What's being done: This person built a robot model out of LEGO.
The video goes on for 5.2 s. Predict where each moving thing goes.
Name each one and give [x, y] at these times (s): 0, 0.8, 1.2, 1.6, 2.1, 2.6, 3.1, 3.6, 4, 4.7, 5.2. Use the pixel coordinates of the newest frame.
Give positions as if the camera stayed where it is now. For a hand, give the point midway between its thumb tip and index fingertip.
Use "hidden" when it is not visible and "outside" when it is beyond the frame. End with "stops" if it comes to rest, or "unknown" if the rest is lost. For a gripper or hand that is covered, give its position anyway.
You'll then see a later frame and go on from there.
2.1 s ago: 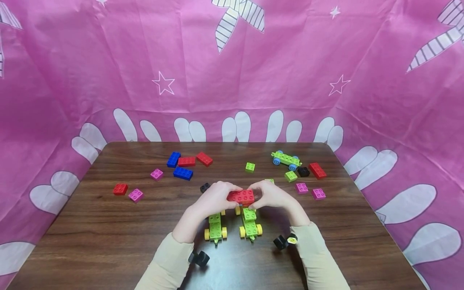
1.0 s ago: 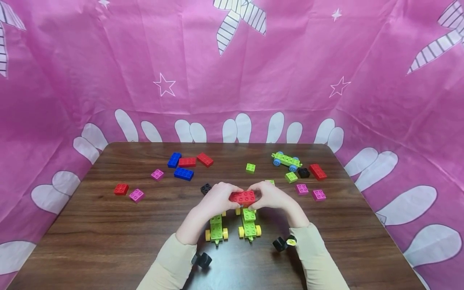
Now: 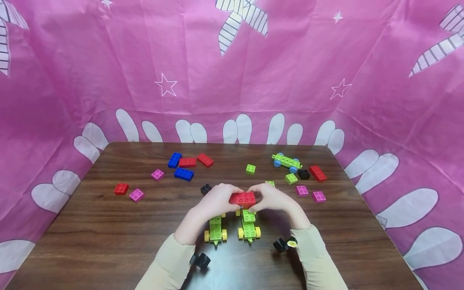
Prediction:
left hand: [248, 202] [255, 200] [255, 200] [255, 200] [255, 201] [255, 202] [255, 203] [255, 206] [252, 205] [227, 188] [212, 184]
right hand: [251, 208] [253, 208] [253, 207] [254, 208] [255, 208] [254, 209] [255, 210] [256, 212] [255, 212] [239, 205] [231, 207]

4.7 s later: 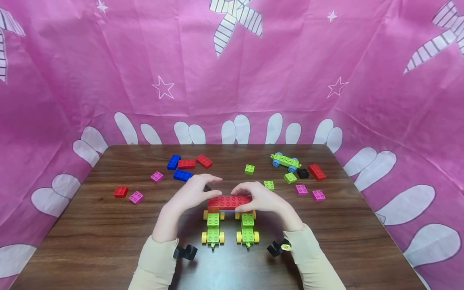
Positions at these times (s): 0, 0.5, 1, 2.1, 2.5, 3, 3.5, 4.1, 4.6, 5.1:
black 2x2 brick: [207, 189] [207, 189] [207, 189] [205, 190] [204, 191] [200, 187] [198, 184] [203, 195] [205, 197] [207, 196]
left hand: [225, 189] [210, 184] [210, 191] [213, 192] [212, 194] [207, 189] [206, 187] [212, 201] stops
right hand: [237, 205] [229, 207] stops

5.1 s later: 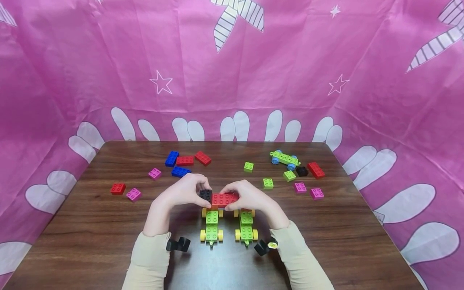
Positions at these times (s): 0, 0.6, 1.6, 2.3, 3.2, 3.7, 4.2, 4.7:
left hand: [214, 201] [215, 201] [215, 201] [215, 201] [219, 197] [231, 193] [243, 195] [245, 198]
right hand: [226, 205] [226, 204] [226, 205] [226, 205] [232, 194] [262, 177] [297, 172] [312, 173]

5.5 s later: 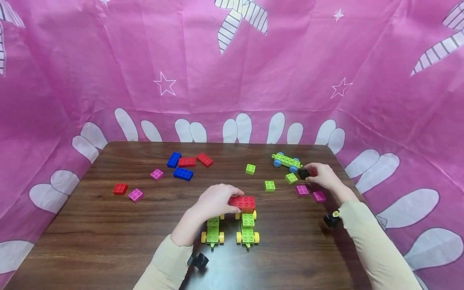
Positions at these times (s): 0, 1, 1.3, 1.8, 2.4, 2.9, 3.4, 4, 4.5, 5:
black 2x2 brick: [304, 173] [305, 174] [304, 175] [304, 175] [304, 172] [287, 173] [267, 179] [257, 194] [256, 197] [257, 198]
right hand: [313, 174] [309, 176] [309, 177] [309, 177] [309, 173] [291, 174] [270, 182] [259, 198] [257, 202] [258, 202]

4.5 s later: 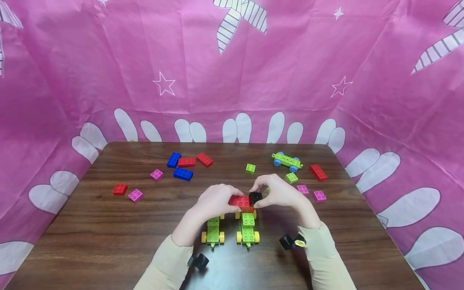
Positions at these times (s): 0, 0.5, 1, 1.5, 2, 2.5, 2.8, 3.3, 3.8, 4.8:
left hand: [247, 206] [247, 207] [247, 206] [248, 207] [248, 207] [247, 207] [248, 207] [247, 207] [247, 204] [229, 203]
right hand: [257, 202] [258, 202] [256, 203] [256, 204] [256, 204] [257, 204] [256, 203] [256, 204] [256, 200] [261, 167]

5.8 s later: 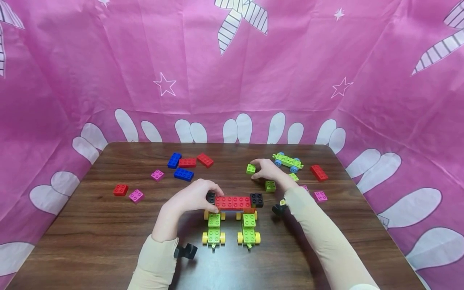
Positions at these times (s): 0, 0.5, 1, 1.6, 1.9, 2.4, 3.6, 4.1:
lime green 2x2 plate: [251, 169] [251, 170] [251, 168] [246, 169] [242, 173] [235, 184] [229, 197] [229, 199]
right hand: [256, 171] [256, 171] [256, 170] [250, 171] [246, 176] [238, 187] [231, 202] [231, 202]

